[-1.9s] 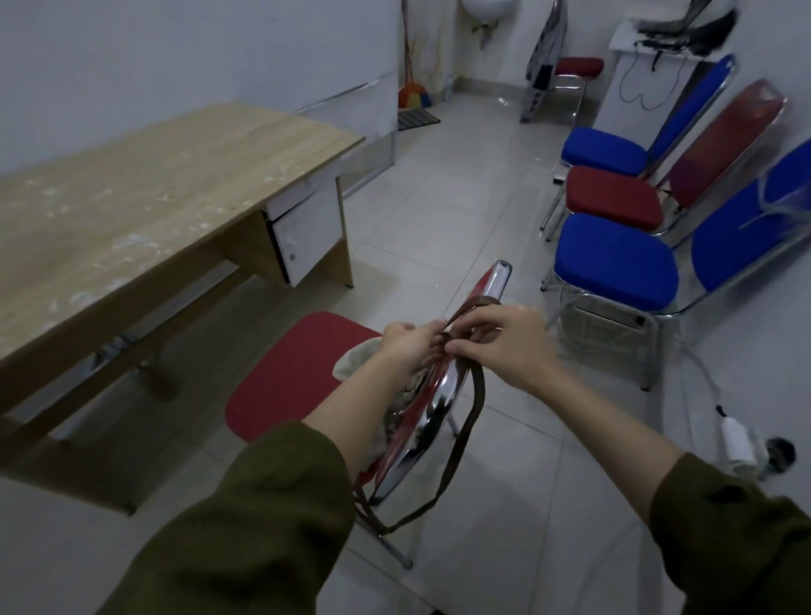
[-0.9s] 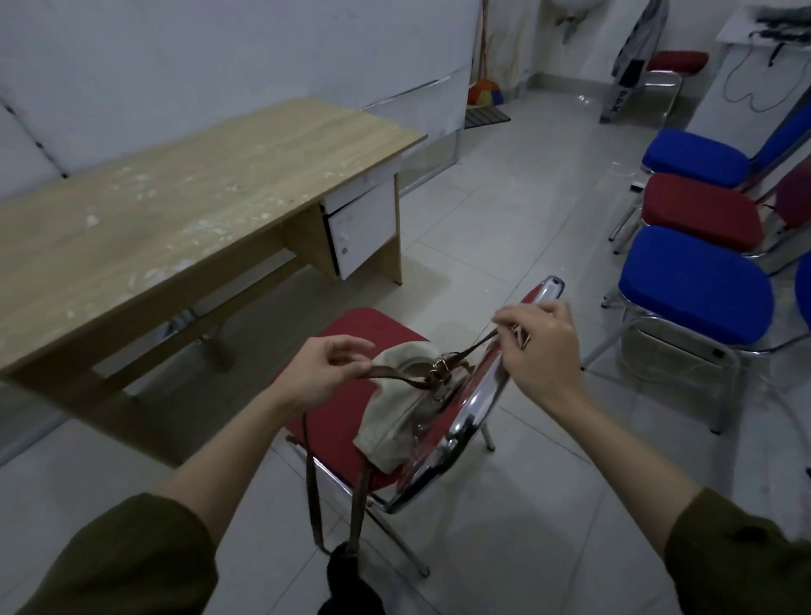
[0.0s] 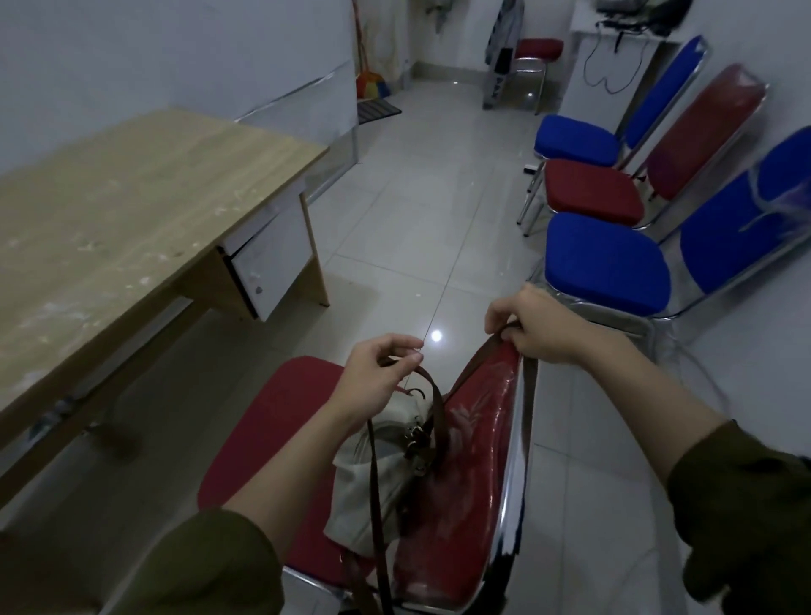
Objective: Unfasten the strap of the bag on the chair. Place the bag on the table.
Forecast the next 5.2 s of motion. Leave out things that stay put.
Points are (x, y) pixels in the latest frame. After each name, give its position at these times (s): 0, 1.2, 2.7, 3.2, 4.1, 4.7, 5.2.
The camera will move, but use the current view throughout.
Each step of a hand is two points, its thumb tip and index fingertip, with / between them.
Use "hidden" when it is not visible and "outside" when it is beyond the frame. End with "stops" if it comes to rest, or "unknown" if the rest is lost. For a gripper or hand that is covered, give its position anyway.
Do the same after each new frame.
beige bag with brown straps: (376, 469) (229, 537) outside outside outside outside outside
left hand: (419, 354)/(425, 343) (257, 471)/(279, 481) (78, 430)/(109, 439) outside outside outside outside
right hand: (507, 330)/(487, 334) (277, 434)/(252, 459) (166, 447)/(151, 411) outside outside outside outside

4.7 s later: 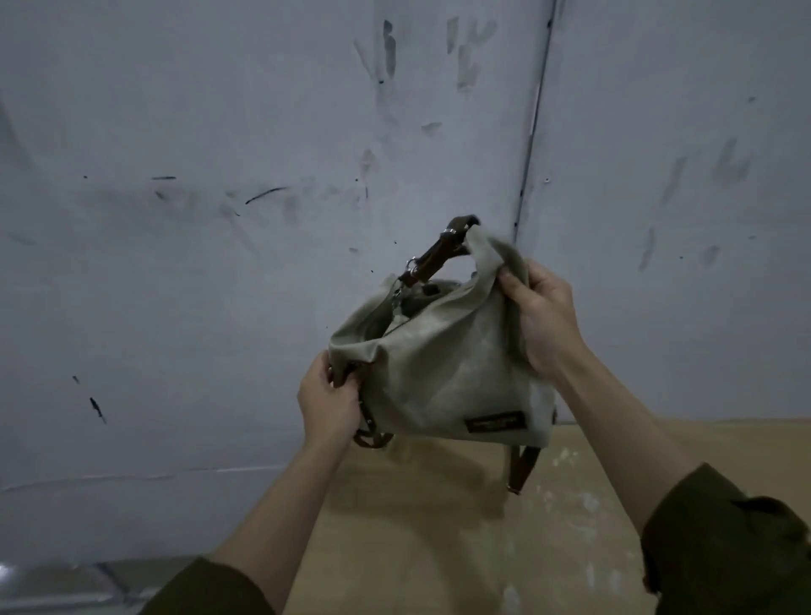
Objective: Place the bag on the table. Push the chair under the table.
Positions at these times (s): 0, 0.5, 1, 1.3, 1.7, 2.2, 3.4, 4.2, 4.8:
beige bag with brown straps: (444, 355) (410, 430) (419, 429) (415, 422) (409, 412) (396, 413) outside stops
left hand: (362, 366)/(360, 354) (355, 444)/(336, 405) (381, 438)/(367, 396) (376, 430)/(352, 387) (371, 421)/(353, 383) (337, 365)/(344, 354) outside unknown
right hand: (498, 268)/(483, 266) (457, 359)/(455, 352) (479, 530)/(483, 515) (508, 492)/(499, 489) (459, 421)/(450, 422) (465, 437)/(466, 454) outside unknown

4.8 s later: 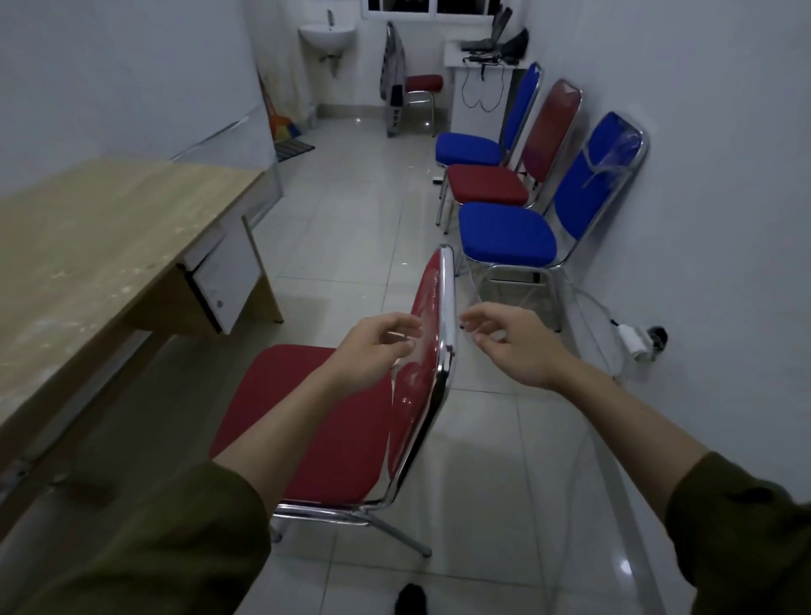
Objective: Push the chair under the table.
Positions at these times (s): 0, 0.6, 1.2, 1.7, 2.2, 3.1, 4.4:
red chair with chrome frame: (355, 425) (355, 425) (360, 411) (357, 399) (343, 406) (185, 415) (138, 417)
left hand: (413, 340)/(423, 320) (455, 285)/(441, 266) (453, 287)/(436, 263) (463, 281)/(424, 269) (435, 341)/(417, 322) (172, 354)/(143, 350) outside/(5, 338)
right hand: (473, 332)/(458, 315) (466, 264)/(442, 253) (454, 268)/(435, 277) (458, 279)/(426, 272) (431, 284)/(418, 283) (202, 301)/(181, 297) (113, 298)/(94, 286)

